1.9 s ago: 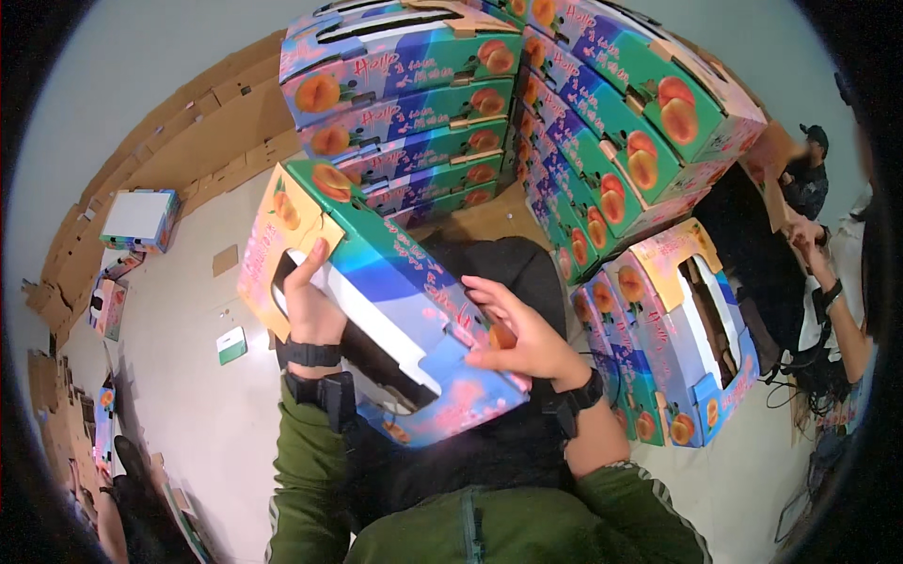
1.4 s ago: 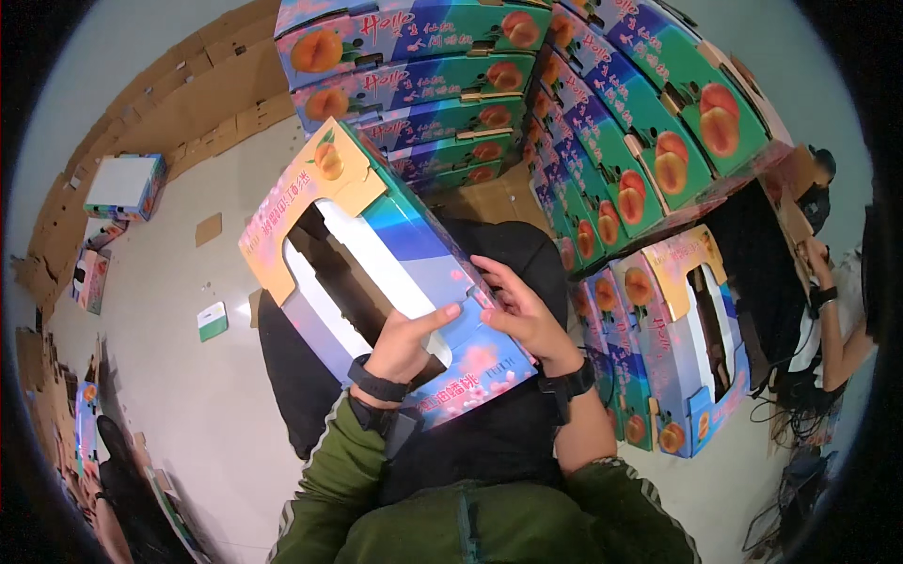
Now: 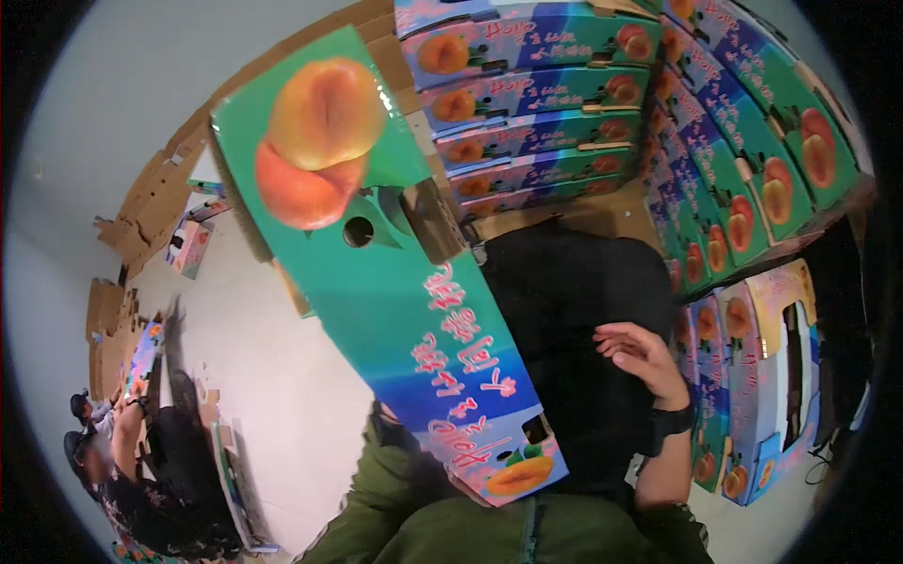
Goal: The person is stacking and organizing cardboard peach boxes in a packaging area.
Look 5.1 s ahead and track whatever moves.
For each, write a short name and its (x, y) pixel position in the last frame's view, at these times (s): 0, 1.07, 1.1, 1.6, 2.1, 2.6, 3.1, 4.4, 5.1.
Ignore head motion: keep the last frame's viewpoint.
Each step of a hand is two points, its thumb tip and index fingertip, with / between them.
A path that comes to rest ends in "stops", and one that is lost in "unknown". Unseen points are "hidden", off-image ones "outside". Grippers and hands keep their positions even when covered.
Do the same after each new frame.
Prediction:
peach-print cardboard box: (388, 268) (691, 252) (714, 210) (781, 29) stops
peach-print cardboard box: (529, 35) (529, 35) (529, 35) (529, 35) (529, 35) (529, 35) (517, 34) (490, 203) (505, 215)
left hand: (427, 435)/(449, 333) (478, 353)/(503, 319) (483, 345)/(488, 320) (511, 311)/(509, 305) (512, 315)/(511, 309) (516, 315)/(513, 308) (524, 312)/(522, 305) (444, 302)/(449, 272) (471, 353)/(456, 276)
right hand: (613, 358)/(602, 331) (825, 433)/(847, 358) unknown

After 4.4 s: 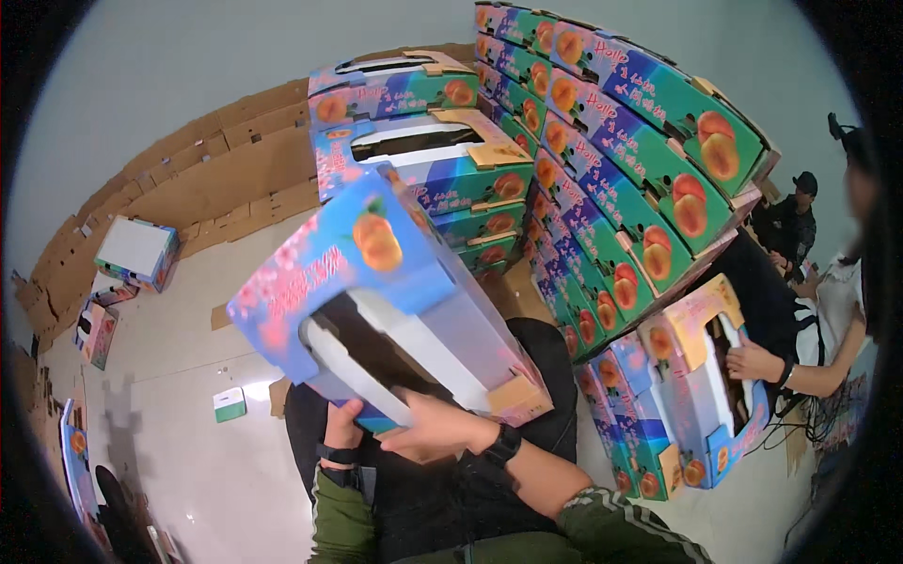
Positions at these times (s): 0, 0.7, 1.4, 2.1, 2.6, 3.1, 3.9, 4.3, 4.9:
peach-print cardboard box: (388, 303) (404, 315) (599, 403) (690, 419) (679, 392) stops
peach-print cardboard box: (430, 166) (430, 166) (430, 166) (430, 166) (430, 166) (430, 166) (393, 173) (398, 153) (469, 369)
left hand: (358, 403)/(356, 372) (394, 446)/(364, 376) (327, 378)/(361, 378) (340, 377)/(368, 379) (359, 378)/(375, 380) (404, 387)/(405, 392) (432, 385)/(427, 391) (434, 385)/(428, 389) (397, 400)/(400, 377)
right hand: (387, 441)/(380, 403) (391, 439)/(384, 404) (627, 521)/(619, 472) (690, 494)/(685, 453) (701, 450)/(685, 416) (728, 416)/(741, 386) (493, 171)/(462, 139) (505, 185)/(476, 141) (549, 346)/(550, 317)

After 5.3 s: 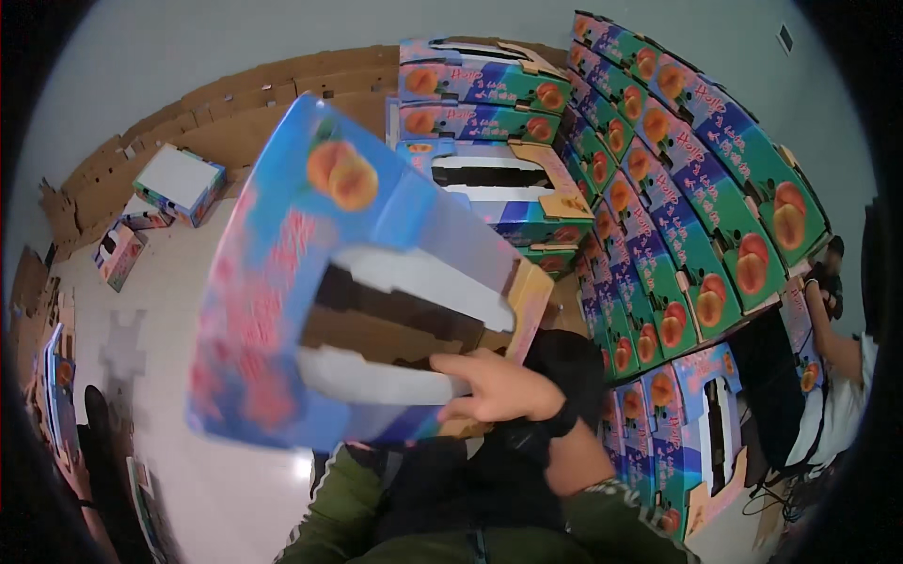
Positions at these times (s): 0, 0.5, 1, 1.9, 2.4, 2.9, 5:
peach-print cardboard box: (367, 289) (411, 284) (435, 366) (418, 342) (430, 349) (431, 352) (438, 357)
left hand: (386, 408)/(404, 366) (392, 410)/(366, 336) (400, 471)/(360, 399) (387, 472)/(354, 404) (384, 471)/(350, 398) (397, 473)/(361, 400) (398, 500)/(369, 418)
right hand: (438, 417)/(438, 380) (404, 365)/(446, 344) (397, 436)/(429, 415) (395, 460)/(386, 447) (395, 451)/(388, 450) (400, 456)/(439, 451) (412, 472)/(406, 482)

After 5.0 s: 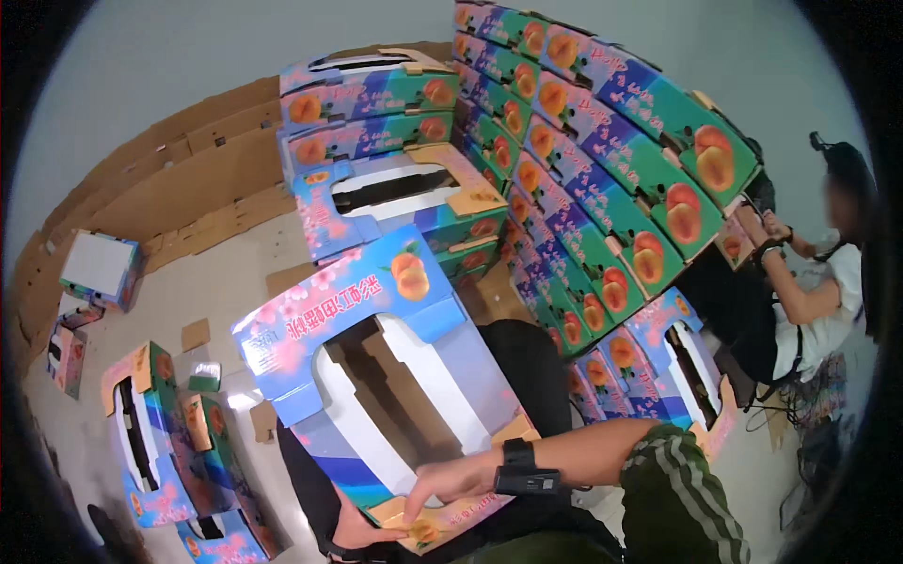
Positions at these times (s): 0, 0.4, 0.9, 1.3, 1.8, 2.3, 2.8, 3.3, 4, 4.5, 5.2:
peach-print cardboard box: (388, 388) (393, 381) (400, 383) (395, 378) (388, 376) (409, 388) (403, 380) (332, 387) (402, 251) (811, 307) (724, 369)
left hand: (403, 535)/(344, 465) (403, 521)/(347, 454) (394, 508)/(346, 454) (387, 511)/(343, 457) (391, 520)/(370, 480) (404, 516)/(352, 455) (393, 508)/(339, 448) (315, 494)/(331, 455) (418, 490)/(414, 477) (438, 490)/(436, 479) (444, 493)/(439, 485)
right hand: (403, 511)/(401, 521) (409, 514)/(405, 514) (389, 498)/(379, 480) (376, 461)/(368, 436) (339, 413)/(314, 368) (345, 399)/(322, 373) (360, 417)/(362, 373) (496, 428)/(502, 388) (626, 423)/(602, 410) (796, 445)/(786, 424) (736, 460)/(718, 444)

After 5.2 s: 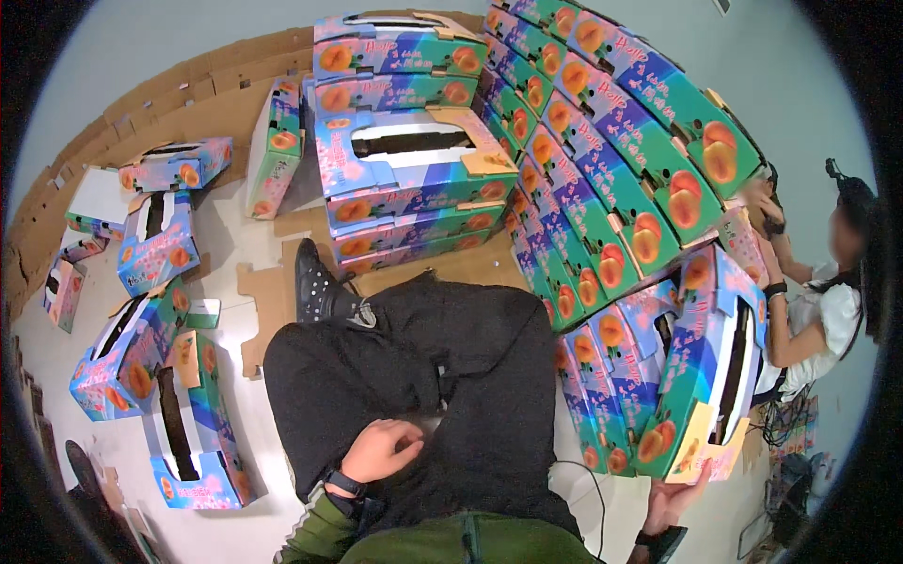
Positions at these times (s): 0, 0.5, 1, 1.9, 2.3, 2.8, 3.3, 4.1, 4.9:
peach-print cardboard box: (708, 367) (692, 383) (696, 376) (683, 368) (684, 363) (683, 354) stops
peach-print cardboard box: (158, 240) (158, 240) (158, 240) (158, 240) (158, 240) (158, 240) (158, 240) (214, 234) (378, 321)
left hand: (420, 446)/(416, 437) (420, 447)/(417, 438) (422, 440)/(420, 431) (268, 393)/(268, 387) (207, 399)/(196, 387) (152, 346)/(139, 353) (175, 345)/(159, 320) (240, 264)/(203, 242) (357, 491)/(316, 427)
right hand: (709, 462)/(693, 443) (747, 440)/(728, 432) (743, 431)/(734, 425) (685, 394)/(713, 365) (688, 393)/(719, 357) (594, 427)/(592, 417) (554, 430)/(555, 423) (522, 424)/(525, 424) (538, 385)/(563, 306)

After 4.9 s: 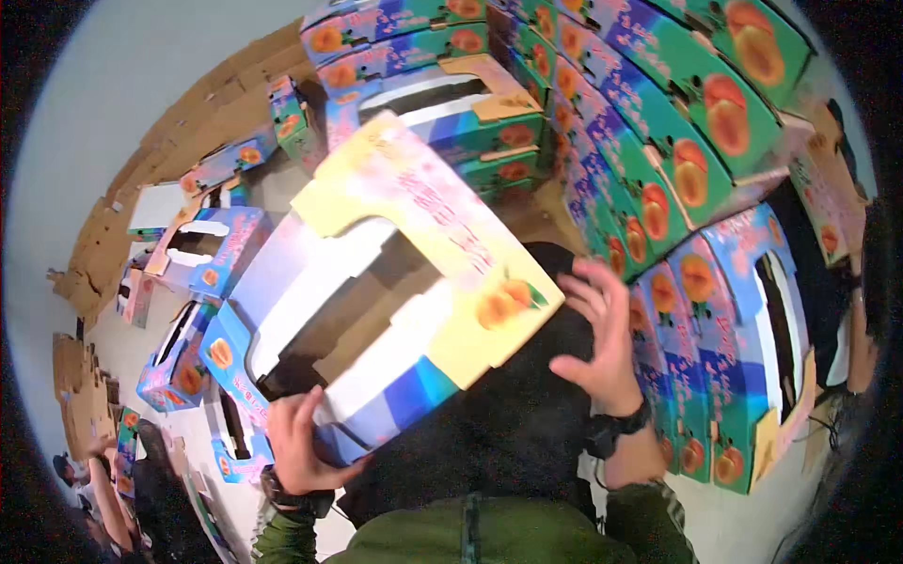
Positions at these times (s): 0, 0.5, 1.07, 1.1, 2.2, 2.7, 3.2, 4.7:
peach-print cardboard box: (374, 289) (466, 301) (422, 297) (422, 293) (485, 300) (489, 303) (487, 301) (417, 236)
peach-print cardboard box: hidden hidden (262, 133) (262, 133) (262, 133) (258, 193) (193, 168) (201, 179)
left hand: (360, 455)/(316, 390) (447, 444)/(409, 375) (443, 466)/(476, 422) (452, 470)/(484, 428) (245, 271)/(230, 266) (262, 265)/(253, 260) (203, 243)/(217, 239) (480, 387)/(485, 360)
right hand: (548, 365)/(591, 267) (554, 339)/(617, 255) (491, 440)/(525, 344) (494, 440)/(513, 352) (615, 335)/(602, 300) (620, 332)/(607, 302) (623, 327)/(603, 299) (573, 346)/(612, 182)

